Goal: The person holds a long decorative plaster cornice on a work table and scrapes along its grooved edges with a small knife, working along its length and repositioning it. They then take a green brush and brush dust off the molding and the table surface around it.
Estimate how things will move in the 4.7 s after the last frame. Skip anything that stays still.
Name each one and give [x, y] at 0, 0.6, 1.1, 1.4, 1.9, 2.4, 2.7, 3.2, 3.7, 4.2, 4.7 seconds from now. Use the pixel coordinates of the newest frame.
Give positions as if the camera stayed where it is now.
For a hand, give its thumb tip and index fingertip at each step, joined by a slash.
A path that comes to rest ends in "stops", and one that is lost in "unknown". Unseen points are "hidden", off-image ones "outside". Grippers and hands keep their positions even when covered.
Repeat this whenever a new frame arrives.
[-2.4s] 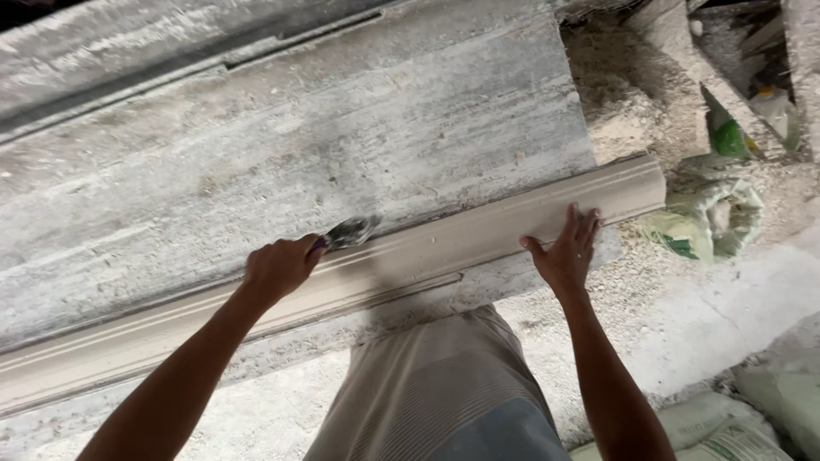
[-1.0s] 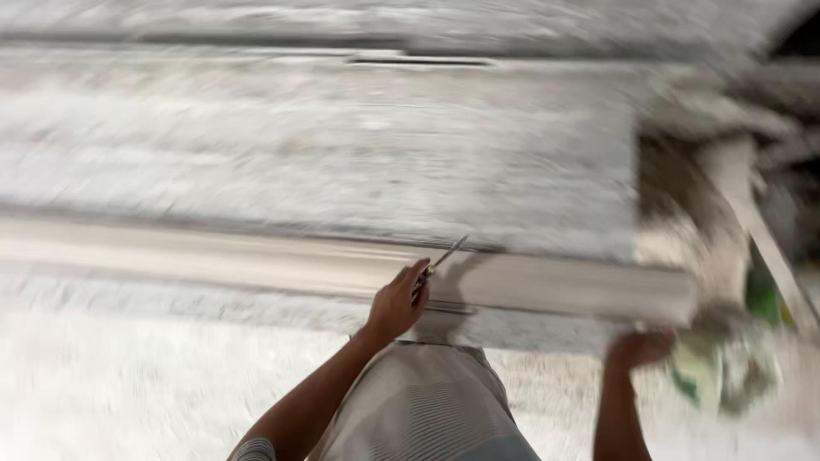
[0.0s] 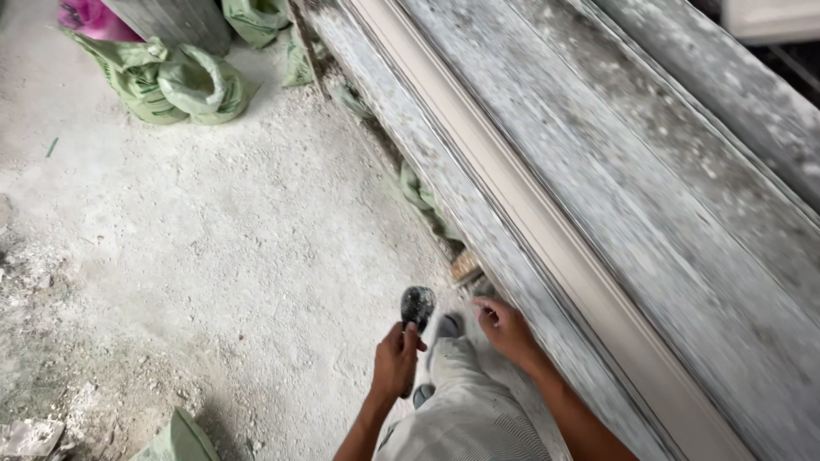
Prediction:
purple-handled putty knife: [414, 320] [367, 145] [377, 76] [367, 67] [344, 37] [325, 12] [339, 38] [348, 19] [361, 38] [412, 123] [468, 194]
left hand: [413, 326]/[416, 341] [366, 144]/[366, 164] [363, 85]/[370, 65] [358, 90]/[360, 90] [342, 52]/[342, 50] [316, 5]/outside [329, 44]/[337, 53] [336, 10]/[354, 28] [351, 26]/[367, 43] [400, 112]/[417, 125] [452, 188]/[472, 194]
right hand: [481, 311]/[477, 314] [373, 172]/[379, 138] [375, 85]/[382, 76] [359, 70]/[371, 67] [342, 43]/[348, 43] [321, 22]/[334, 21] [316, 64]/[332, 47] [418, 217]/[444, 242] [437, 204]/[470, 254] [437, 198]/[473, 242] [439, 194]/[473, 237]

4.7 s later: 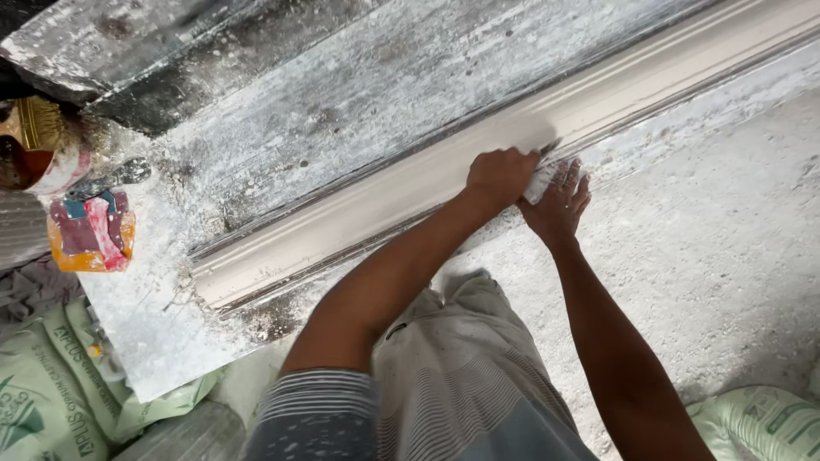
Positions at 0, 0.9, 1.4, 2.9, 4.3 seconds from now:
purple-handled putty knife: [538, 155] [444, 205] [575, 142] [742, 83] [596, 147]
left hand: [525, 174]/[534, 150] [407, 214]/[434, 193] [554, 149]/[556, 140] [711, 108]/[709, 100] [579, 169]/[594, 145]
right hand: [507, 190]/[568, 156] [560, 203]/[587, 180] [593, 235]/[598, 241] [699, 135]/[714, 109] [743, 88]/[789, 49]

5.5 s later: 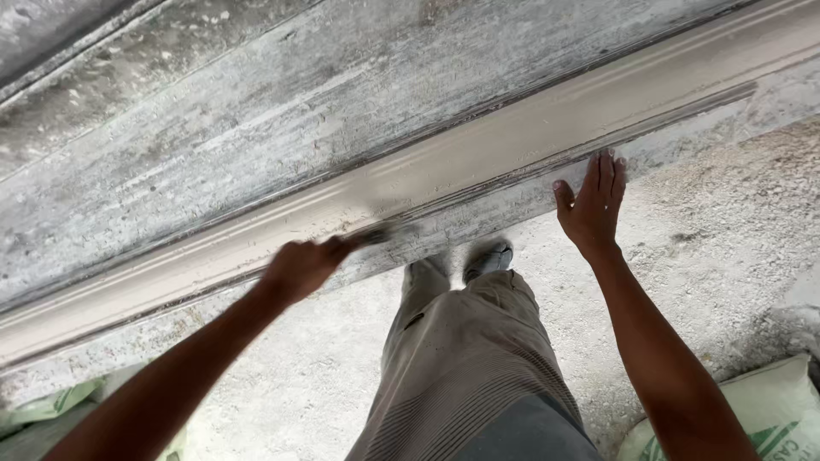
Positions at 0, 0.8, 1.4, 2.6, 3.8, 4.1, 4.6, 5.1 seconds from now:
purple-handled putty knife: [359, 239] [359, 221] [437, 195] [582, 143] [666, 128] [529, 181] [602, 151] [656, 136]
left hand: [334, 256]/[362, 233] [349, 231]/[348, 224] [415, 211]/[425, 188] [559, 160]/[575, 137] [633, 144]/[646, 128] [485, 197]/[513, 176] [569, 167]/[580, 151] [627, 156]/[653, 126]
right hand: [555, 180]/[596, 150] [565, 178]/[597, 144] [567, 181]/[602, 143] [686, 142]/[724, 104] [689, 148]/[738, 92] [683, 149]/[732, 98] [719, 125]/[759, 75] [735, 127]/[755, 83]

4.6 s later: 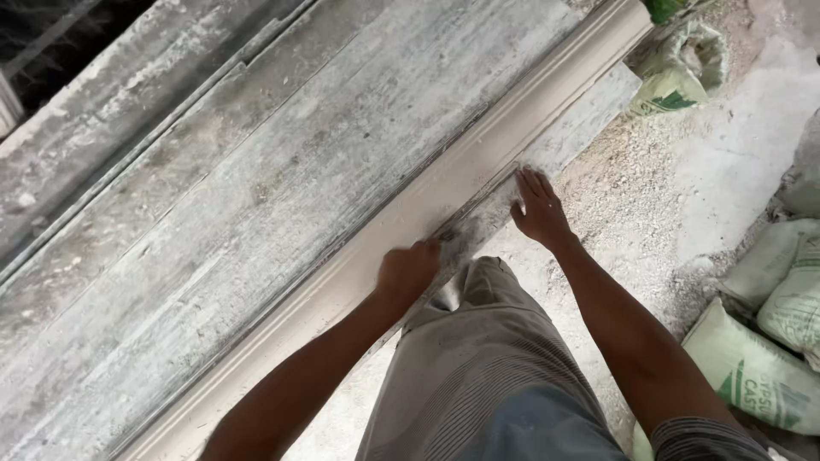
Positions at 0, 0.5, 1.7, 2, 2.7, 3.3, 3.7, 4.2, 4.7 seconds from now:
purple-handled putty knife: [441, 239] [474, 214] [478, 209] [481, 201] [509, 179] [484, 184] [517, 155] [574, 119] [406, 334]
left hand: [422, 260]/[425, 245] [461, 236]/[468, 207] [455, 234]/[457, 218] [446, 237]/[451, 215] [473, 214]/[480, 189] [474, 207]/[473, 186] [509, 186]/[504, 164] [569, 141]/[566, 124] [429, 333]/[405, 340]
right hand: [508, 194]/[511, 156] [518, 192]/[513, 160] [555, 127]/[566, 87] [556, 126]/[567, 84] [557, 122]/[567, 74] [558, 124]/[569, 78] [590, 117]/[591, 94] [606, 134]/[606, 129] [449, 230]/[446, 232]

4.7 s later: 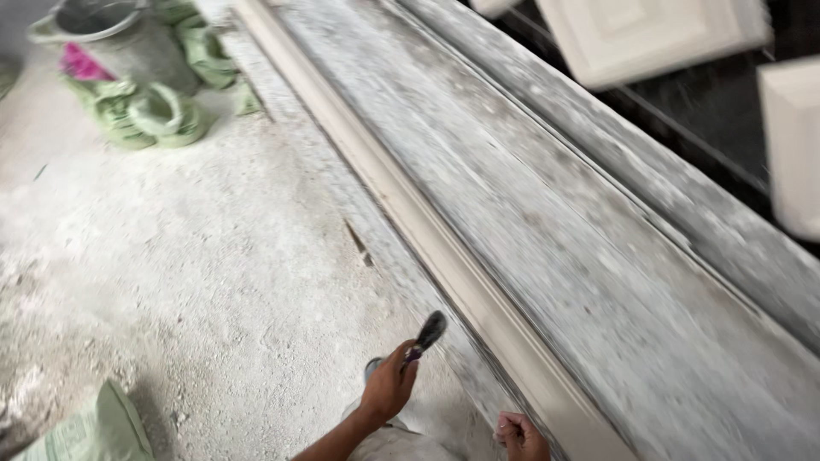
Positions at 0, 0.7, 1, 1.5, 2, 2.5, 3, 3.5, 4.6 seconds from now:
purple-handled putty knife: [423, 341] [256, 243] [257, 244] [249, 152] [281, 77] [297, 1] outside stops
green hand brush: hidden hidden hidden hidden hidden outside outside outside [329, 65]
left hand: [415, 365]/[411, 342] [254, 258]/[251, 249] [258, 254]/[251, 247] [249, 162]/[246, 161] [267, 78]/[277, 88] outside outside outside [320, 51]/[330, 50]
right hand: [501, 409]/[499, 406] [331, 274]/[330, 276] [313, 245]/[323, 255] [304, 125]/[312, 137] [329, 119]/[330, 127] [347, 98]/[358, 100] outside outside [329, 90]/[341, 90]

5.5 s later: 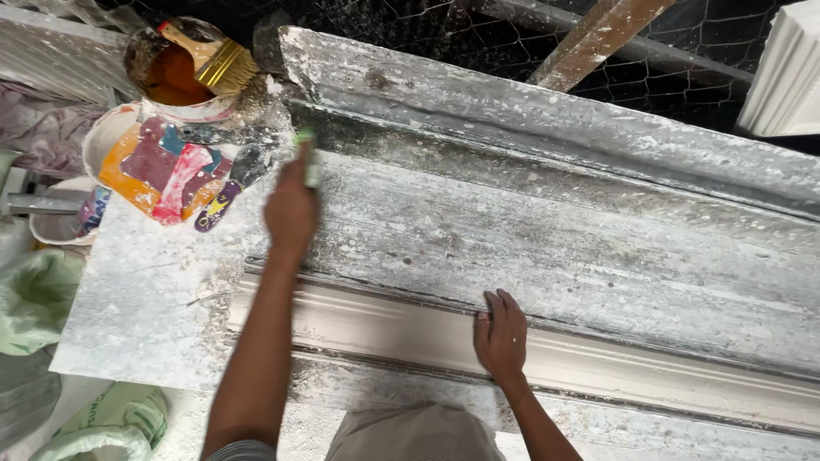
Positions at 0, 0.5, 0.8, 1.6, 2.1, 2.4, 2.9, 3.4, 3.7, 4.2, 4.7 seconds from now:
green hand brush: [307, 156] [543, 237] [231, 209] [190, 353] [378, 348] [275, 328] [579, 417] [211, 347] [537, 401] [257, 271] [405, 276]
left hand: [311, 189]/[301, 157] [526, 259]/[537, 230] [236, 245]/[237, 209] [168, 380]/[172, 357] [389, 371]/[385, 354] [276, 349]/[243, 326] [578, 431]/[579, 388] [223, 372]/[173, 343] [514, 391]/[502, 355] [296, 284]/[277, 248] [394, 282]/[379, 251]
right hand: [484, 314]/[491, 295] [488, 312]/[495, 294] [482, 307]/[486, 291] [481, 306]/[482, 292] [480, 306]/[480, 290] [552, 339]/[553, 320] [613, 403]/[624, 388] [617, 433]/[607, 434] [568, 384]/[562, 377] [562, 386]/[558, 377] [634, 411]/[639, 397]

